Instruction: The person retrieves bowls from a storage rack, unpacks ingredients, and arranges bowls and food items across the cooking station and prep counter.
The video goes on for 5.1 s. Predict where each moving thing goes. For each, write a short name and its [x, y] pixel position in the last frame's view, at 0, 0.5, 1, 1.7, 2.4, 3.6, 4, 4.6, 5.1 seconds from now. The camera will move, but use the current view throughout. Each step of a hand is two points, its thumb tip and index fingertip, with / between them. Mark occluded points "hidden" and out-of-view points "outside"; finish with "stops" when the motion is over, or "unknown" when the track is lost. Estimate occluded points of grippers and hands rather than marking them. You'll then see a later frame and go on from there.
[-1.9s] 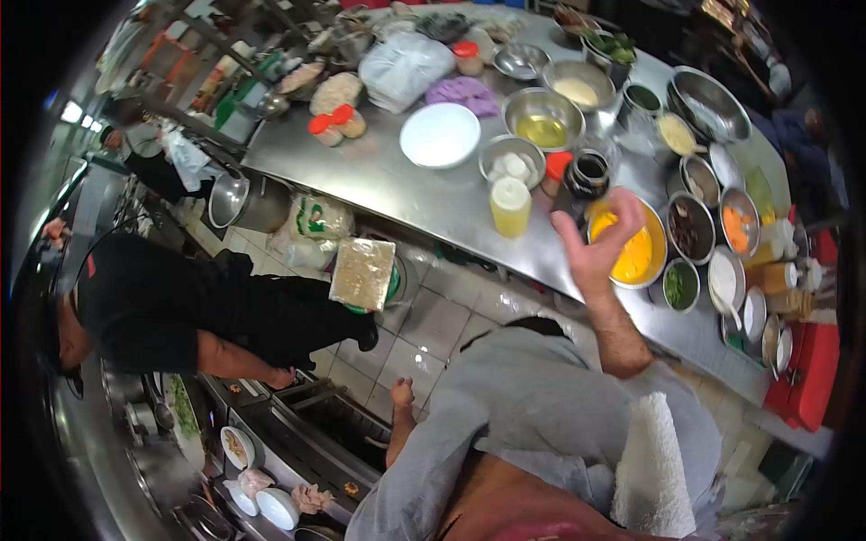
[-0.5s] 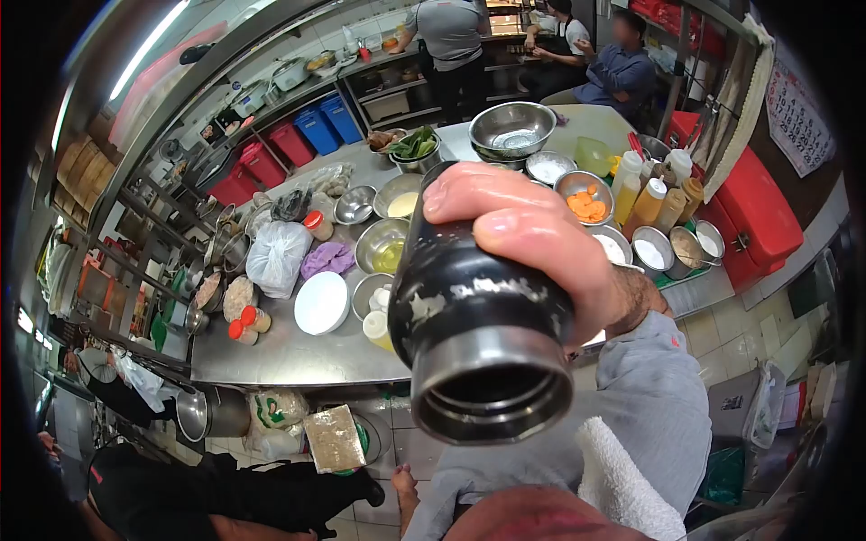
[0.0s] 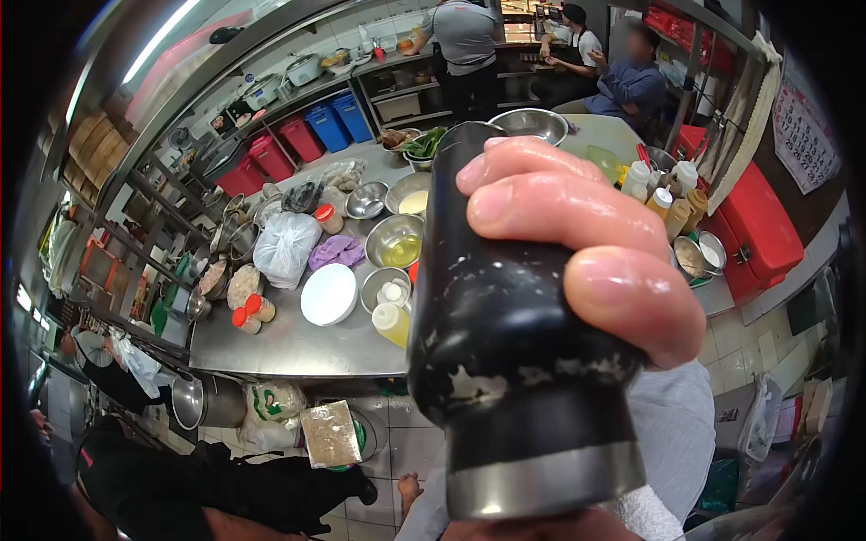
black metal water bottle: [511, 318] [497, 346] [517, 348] [503, 337] [496, 335] [483, 196] [499, 203] stops
yellow oil squeeze bottle: [391, 323] [391, 323] [391, 323] [391, 323] [391, 323] [391, 323] [396, 321] [430, 289] [437, 285]
left hand: [414, 468]/[413, 470] [416, 466]/[415, 468] [418, 460]/[415, 462] [421, 460]/[418, 462] [421, 465]/[417, 466] [404, 376]/[382, 363] [416, 341]/[396, 330] [443, 310]/[415, 298] [368, 398]/[350, 398]
right hand: [458, 335]/[567, 249] [408, 406]/[667, 408] [398, 457]/outside unknown

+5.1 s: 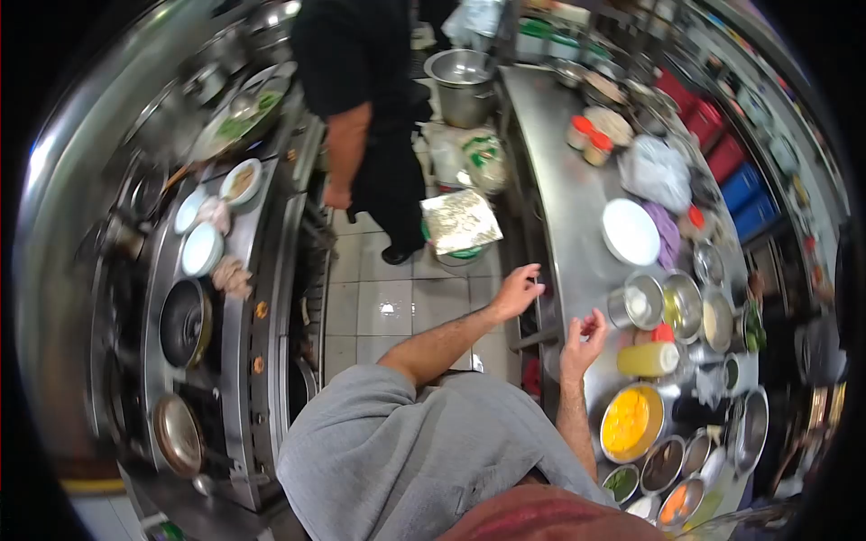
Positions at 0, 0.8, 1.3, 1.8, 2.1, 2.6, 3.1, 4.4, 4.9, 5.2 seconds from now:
clear plastic bag of dark food: [671, 367] [671, 367] [671, 367] [671, 367] [671, 367] [671, 367] [671, 366] [472, 202] [441, 248] [448, 330]
left hand: [541, 288]/[536, 266] [379, 400]/[372, 401] [374, 386]/[366, 380] [367, 410]/[360, 406] [380, 390]/[373, 382] [377, 396]/[372, 391] [376, 393]/[371, 387] [391, 224]/[387, 203] [391, 252]/[389, 249] [421, 323]/[420, 324]
right hand: [576, 321]/[593, 311] [557, 304]/[565, 284] [558, 320]/[568, 301] [560, 316]/[567, 301] [561, 319]/[569, 305] [628, 359]/[631, 360] [692, 362]/[701, 366] [491, 158]/[495, 134] [430, 229]/[436, 204] [434, 353]/[456, 314]

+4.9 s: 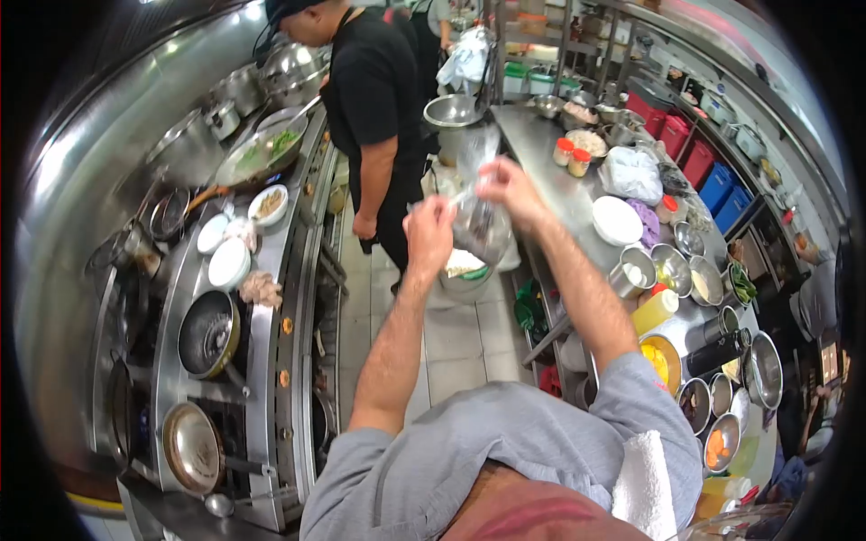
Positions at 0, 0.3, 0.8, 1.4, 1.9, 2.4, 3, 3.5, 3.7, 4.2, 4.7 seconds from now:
clear plastic bag of dark food: [480, 216] [485, 297] [587, 431] outside hidden hidden hidden hidden hidden hidden hidden
left hand: [451, 208]/[448, 209] [469, 280]/[467, 283] [565, 413]/[562, 408] outside outside unknown
right hand: [479, 191]/[480, 175] [481, 306]/[494, 274] [588, 440]/[591, 438] unknown

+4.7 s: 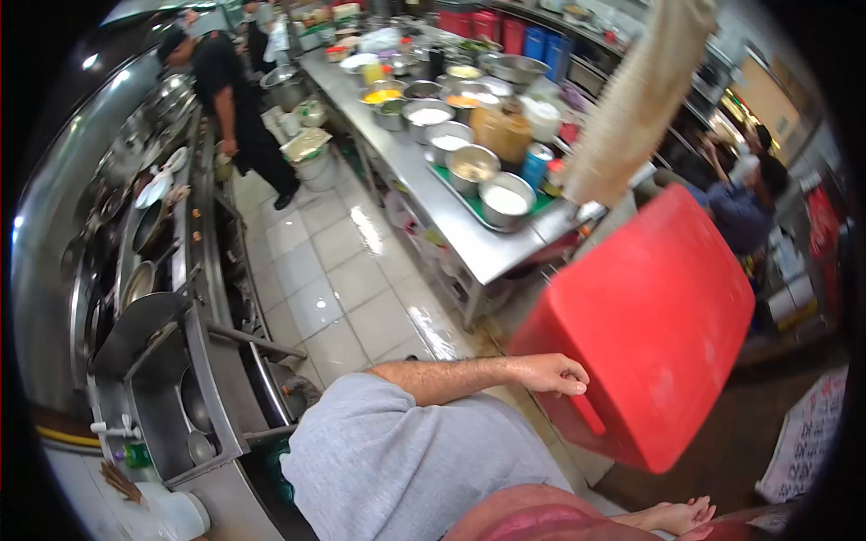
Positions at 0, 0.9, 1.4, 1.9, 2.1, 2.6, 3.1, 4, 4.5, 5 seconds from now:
left hand: [582, 389]/[584, 383] [281, 342]/[284, 347] [268, 287]/[269, 295] [262, 252]/[260, 262] [253, 225]/[252, 234] [263, 191]/[261, 200] [261, 191]/[260, 200] [264, 189]/[261, 196] [267, 192]/[265, 200] [269, 195]/[266, 202]
right hand: [710, 497]/[715, 502] [330, 155]/[332, 152] [309, 123]/[310, 119] [317, 105]/[318, 98] [322, 104]/[323, 93] [327, 95]/[323, 82] stops

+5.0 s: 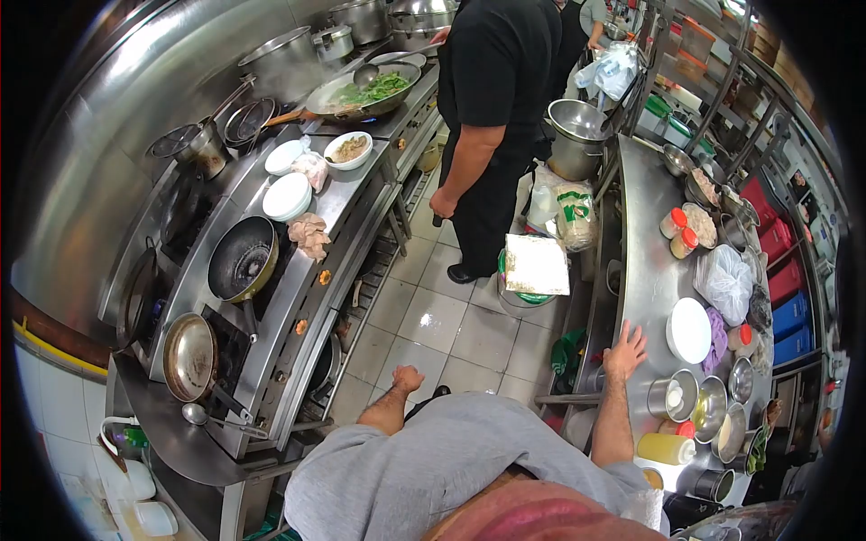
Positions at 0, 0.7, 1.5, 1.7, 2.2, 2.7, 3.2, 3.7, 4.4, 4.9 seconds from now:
left hand: [423, 377]/[416, 372] [423, 379]/[417, 373] [424, 376]/[416, 373] [425, 375]/[417, 372] [425, 376]/[418, 373] [426, 375]/[419, 373] [428, 376]/[421, 374] [428, 375]/[420, 372] [498, 462]/[514, 461] [539, 352]/[526, 350]

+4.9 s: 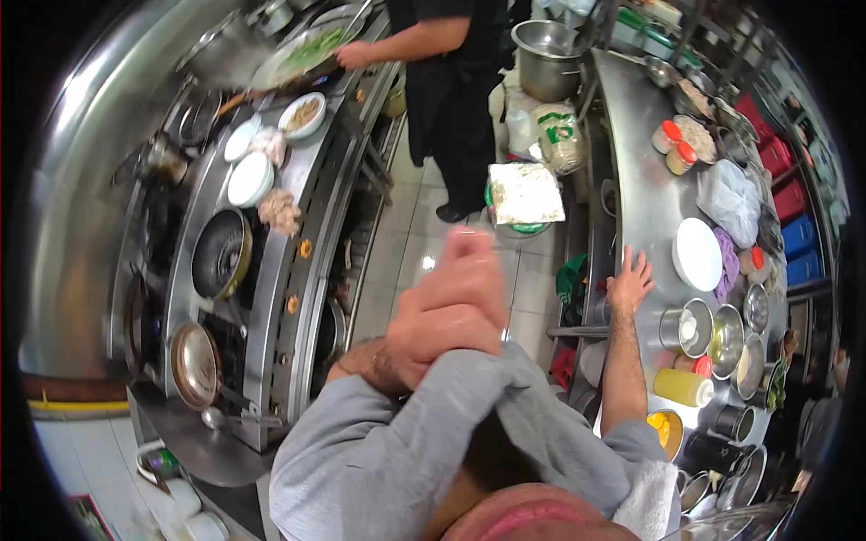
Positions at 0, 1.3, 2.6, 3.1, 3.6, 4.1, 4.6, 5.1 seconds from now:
left hand: [483, 336]/[472, 328] [424, 490]/[424, 440] [503, 488]/[499, 450] [500, 482]/[497, 448] [499, 309]/[482, 310] [372, 275]/[380, 281] [256, 187]/[280, 184] [232, 182]/[249, 181]
right hand: [615, 282]/[631, 247] [614, 274]/[630, 252] [613, 271]/[625, 249] [614, 273]/[630, 250] [616, 274]/[634, 253] [672, 281]/[672, 299] [684, 273]/[661, 281] [675, 269]/[651, 278]

